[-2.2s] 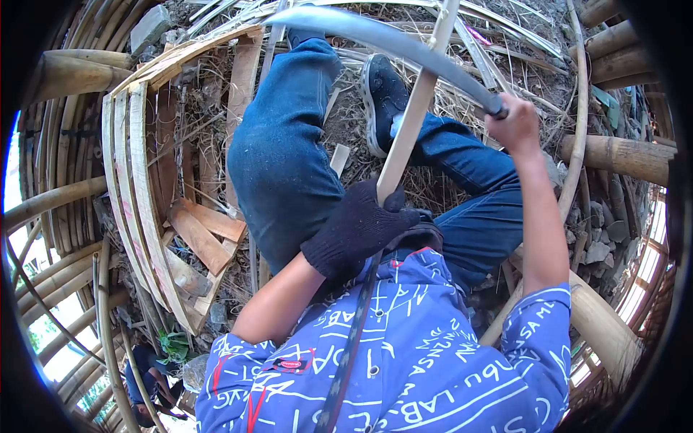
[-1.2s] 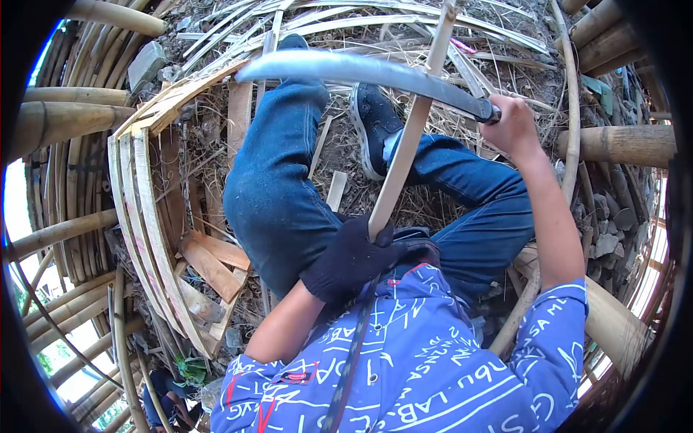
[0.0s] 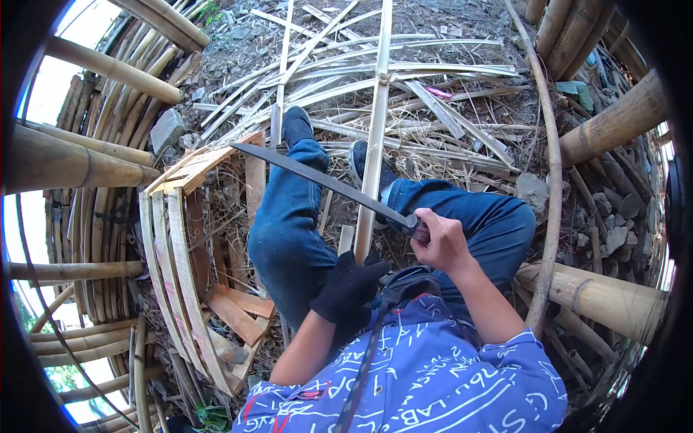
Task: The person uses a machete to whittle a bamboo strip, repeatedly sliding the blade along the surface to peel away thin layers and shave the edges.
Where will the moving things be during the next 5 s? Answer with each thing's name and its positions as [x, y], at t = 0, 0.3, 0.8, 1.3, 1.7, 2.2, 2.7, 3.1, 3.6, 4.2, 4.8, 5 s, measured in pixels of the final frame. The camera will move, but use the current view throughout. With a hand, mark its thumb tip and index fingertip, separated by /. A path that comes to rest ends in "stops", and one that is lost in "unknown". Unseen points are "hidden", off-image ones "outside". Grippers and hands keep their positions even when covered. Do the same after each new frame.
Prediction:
machete: [338, 186] [343, 197] [339, 218] [361, 206] [393, 136] [335, 201] [412, 93] [349, 183] [456, 74] [427, 92] [442, 93] [406, 117]
long bamboo strip: [379, 114] [388, 111] [385, 108] [399, 121] [390, 107] [405, 102] [398, 118] [400, 107] [446, 111] [439, 78] [427, 125] [415, 86]
left hand: [383, 277]/[382, 265] [387, 273]/[389, 266] [394, 273]/[390, 271] [394, 282]/[381, 277] [393, 268]/[381, 268] [380, 256]/[380, 263] [379, 271]/[377, 268] [377, 250]/[380, 268] [384, 263]/[385, 272] [387, 268]/[380, 259] [405, 226]/[398, 223] [397, 223]/[393, 228]
right hand: [417, 232]/[419, 213] [418, 235]/[427, 231] [419, 247]/[426, 244] [445, 206]/[448, 197] [455, 198]/[461, 197] [424, 216]/[433, 209] [480, 128]/[484, 128] [440, 187]/[446, 183] [499, 120]/[507, 122] [404, 186]/[410, 171] [405, 197]/[411, 191] [419, 206]/[432, 212]

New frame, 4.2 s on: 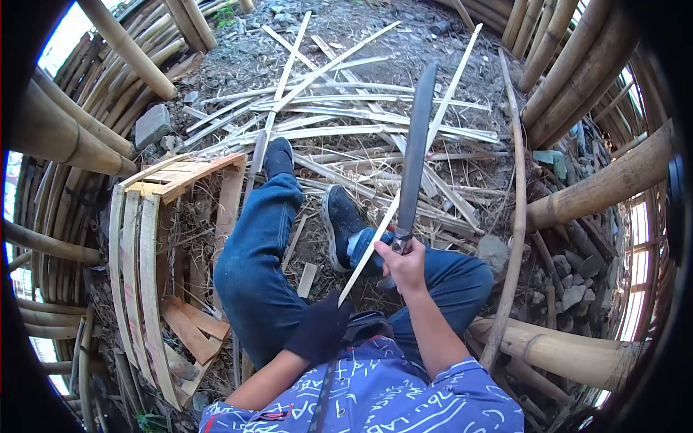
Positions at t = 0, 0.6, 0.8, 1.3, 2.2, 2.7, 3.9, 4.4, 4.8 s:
machete: [415, 157] [428, 162] [391, 178] [333, 225] [377, 165] [348, 167] [409, 140] [397, 141] [397, 143]
long bamboo strip: [429, 146] [409, 189] [405, 150] [413, 166] [397, 181] [373, 169] [407, 183] [411, 181] [402, 205]
left hand: [350, 312]/[345, 303] [373, 277]/[366, 273] [366, 273]/[361, 276] [367, 281]/[370, 276] [363, 296]/[364, 290] [345, 290]/[339, 294] [316, 341]/[311, 342] [300, 358]/[298, 354] [299, 356]/[297, 353]
right hand: [377, 240]/[384, 227] [377, 251]/[383, 246] [389, 261]/[399, 268] [410, 245]/[417, 246] [441, 193]/[447, 191] [418, 191]/[424, 189] [462, 175]/[469, 177] [463, 175]/[468, 180] [457, 178]/[462, 177]

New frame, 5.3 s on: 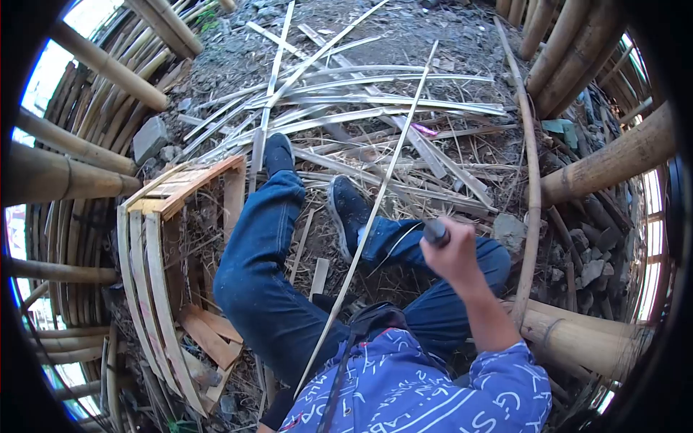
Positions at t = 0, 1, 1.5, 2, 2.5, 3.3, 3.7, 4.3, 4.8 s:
machete: [374, 173] [312, 230] [327, 177] [323, 151] [336, 128] [340, 147] [341, 119] [321, 137] [326, 164]
long bamboo strip: [382, 189] [396, 166] [389, 158] [365, 167] [366, 161] [372, 179] [363, 166] hidden hidden
left hand: [309, 363]/[309, 359] [390, 300]/[367, 300] [377, 299]/[358, 296] [354, 314]/[336, 315] [349, 313]/[329, 319] [336, 355]/[320, 349] [320, 359]/[312, 352] unknown
right hand: [426, 232]/[435, 235] [409, 228]/[421, 224] [430, 179]/[432, 172] [423, 154]/[426, 144] [419, 160]/[423, 160] [433, 148]/[441, 147] [428, 140]/[432, 142] [413, 145]/[419, 145] [416, 134]/[422, 136]

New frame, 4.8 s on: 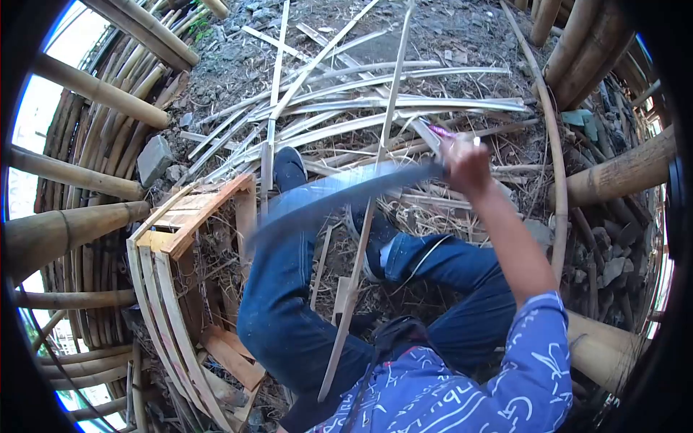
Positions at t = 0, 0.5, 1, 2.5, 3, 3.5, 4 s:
machete: [341, 189] [340, 154] [344, 203] [451, 144] [490, 189] [486, 216] [493, 212]
long bamboo strip: hidden hidden hidden hidden [408, 286] [395, 289] [395, 285]
right hand: [441, 149]/[447, 151] [442, 138]/[446, 136] [432, 149]/[438, 153] [410, 218]/[417, 229] [431, 241]/[437, 241] [435, 251]/[434, 250] [438, 245]/[438, 245]

